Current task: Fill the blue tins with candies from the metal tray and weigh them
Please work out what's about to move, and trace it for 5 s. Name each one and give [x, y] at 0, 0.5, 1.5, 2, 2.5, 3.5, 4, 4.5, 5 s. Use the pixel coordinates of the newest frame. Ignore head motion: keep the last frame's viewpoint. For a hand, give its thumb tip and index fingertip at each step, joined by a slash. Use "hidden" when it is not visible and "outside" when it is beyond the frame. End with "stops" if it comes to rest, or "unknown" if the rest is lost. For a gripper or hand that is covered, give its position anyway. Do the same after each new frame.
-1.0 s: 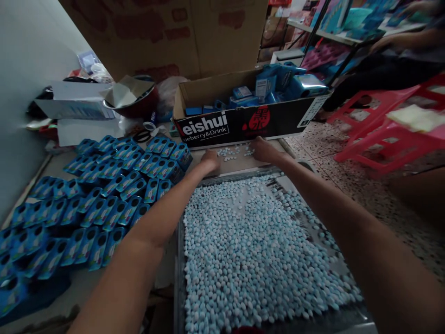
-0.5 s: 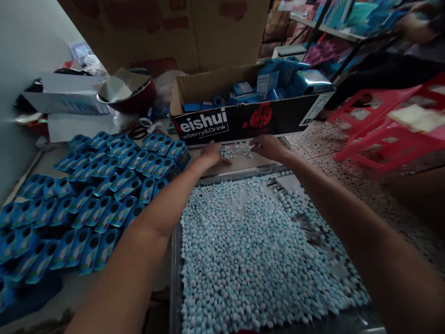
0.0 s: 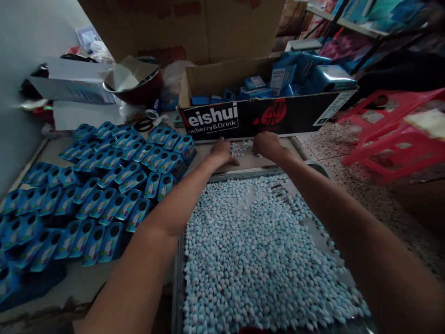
black eishui cardboard box: [259, 105] [259, 105] [259, 105] [259, 105] [259, 105] [259, 105] [259, 105] [262, 102] [261, 94]
small bunch of blue and white candies: [241, 148] [249, 147] [246, 148] [245, 151] [247, 138] hidden hidden hidden hidden
left hand: [238, 167]/[232, 147] [241, 161]/[240, 149] [245, 159]/[244, 152] [247, 161]/[250, 149] [248, 148]/[254, 140] [245, 168]/[242, 157] [230, 142]/[230, 139] [235, 116]/[231, 102] [226, 99]/[227, 95]
right hand: [255, 148]/[254, 148] [349, 128]/[345, 125] [252, 159]/[246, 153] [246, 160]/[241, 152] [238, 140]/[241, 142] [258, 160]/[255, 145] [243, 165]/[239, 160] [237, 153]/[244, 152] [253, 165]/[256, 170]

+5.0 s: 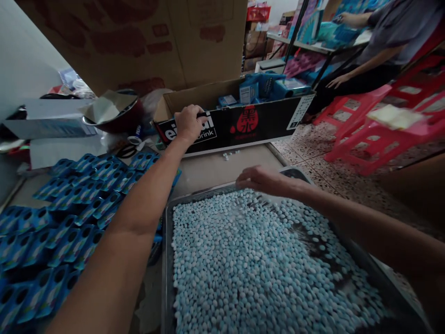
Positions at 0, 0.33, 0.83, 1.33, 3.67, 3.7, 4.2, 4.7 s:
black eishui cardboard box: [234, 114] [236, 108] [236, 114] [236, 122] [241, 137] stops
left hand: [204, 122]/[204, 118] [202, 113]/[202, 108] [205, 115]/[205, 110] [206, 133]/[207, 131] [181, 276]/[191, 275] [180, 277]/[189, 276] [148, 298]/[146, 279] outside
right hand: [236, 181]/[240, 185] [231, 163]/[233, 155] [222, 161]/[225, 163] [228, 160]/[237, 165] unknown

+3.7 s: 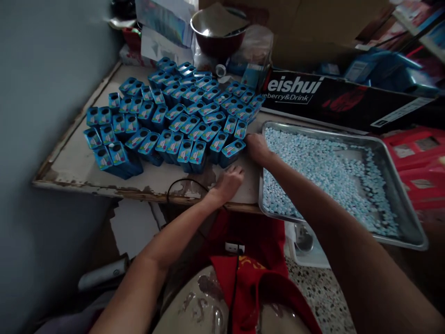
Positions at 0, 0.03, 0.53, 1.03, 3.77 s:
left hand: [235, 177]/[240, 180] [235, 176]/[240, 180] [247, 159]/[252, 147] [198, 248]/[192, 234] [204, 186]/[205, 163]

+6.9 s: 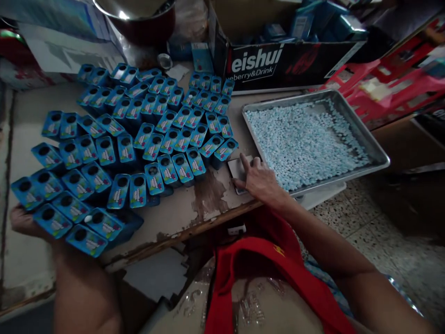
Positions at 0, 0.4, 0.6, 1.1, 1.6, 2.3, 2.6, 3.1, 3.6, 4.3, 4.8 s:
small digital scale: [241, 173] [246, 173] [245, 174] [250, 176] stops
blue candy tin: [225, 152] [225, 152] [225, 152] [225, 152] [225, 152] [235, 144] [236, 147] [254, 157] [256, 161] stops
handful of blue and white candies: hidden hidden hidden hidden hidden hidden hidden [290, 147] [297, 155] [298, 152] [292, 145]
right hand: [236, 176]/[244, 154] [247, 201]/[238, 194] [244, 198]/[236, 192] [275, 165]/[270, 147] [281, 139]/[282, 131] [270, 155]/[269, 137] [266, 161]/[262, 148] [280, 140]/[288, 145] [286, 151]/[289, 150] [286, 148]/[289, 147] [275, 146]/[282, 146]

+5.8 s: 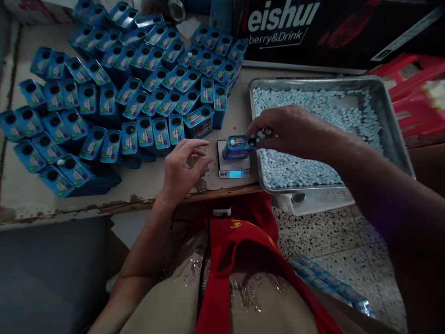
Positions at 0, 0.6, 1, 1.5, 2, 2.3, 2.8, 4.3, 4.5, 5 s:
pinch of blue and white candies: hidden hidden hidden hidden hidden hidden hidden hidden [277, 154] [294, 152]
left hand: [211, 157]/[210, 146] [244, 135]/[243, 136] [227, 131]/[227, 121] [208, 137]/[205, 133] [209, 146]/[209, 140] [214, 141]/[212, 136] [227, 138]/[223, 134] [194, 186]/[195, 188] [196, 180]/[197, 181] [210, 164]/[209, 166]
right hand: [254, 145]/[246, 143] [296, 144]/[298, 136] [296, 150]/[290, 150] [269, 172]/[261, 156] [280, 155]/[280, 150] [280, 154]/[281, 152] [285, 148]/[285, 145] [275, 165]/[267, 154] [277, 159]/[273, 157] [284, 152]/[292, 151]

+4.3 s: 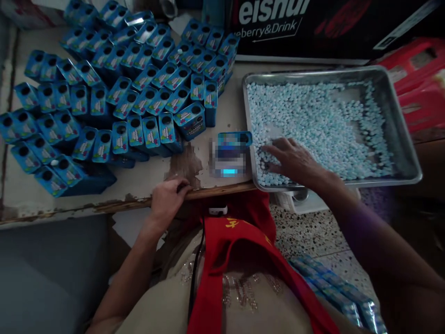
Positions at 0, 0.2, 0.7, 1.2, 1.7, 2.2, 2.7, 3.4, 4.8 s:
pinch of blue and white candies: hidden [272, 152] [288, 150] [269, 130] [248, 134] hidden hidden hidden hidden
left hand: [188, 186]/[189, 188] [189, 179]/[190, 181] [199, 163]/[199, 165] [228, 138]/[226, 140] [214, 138]/[212, 138] [216, 136]/[211, 138] [230, 135]/[228, 136] [227, 136]/[225, 137] [227, 138]/[226, 139]
right hand: [270, 163]/[262, 152] [272, 157]/[268, 155] [277, 150]/[286, 148] [252, 139]/[258, 134] [238, 143]/[233, 140] [267, 130]/[268, 125] [264, 132]/[267, 128] [247, 133]/[249, 130] [238, 127]/[232, 132]

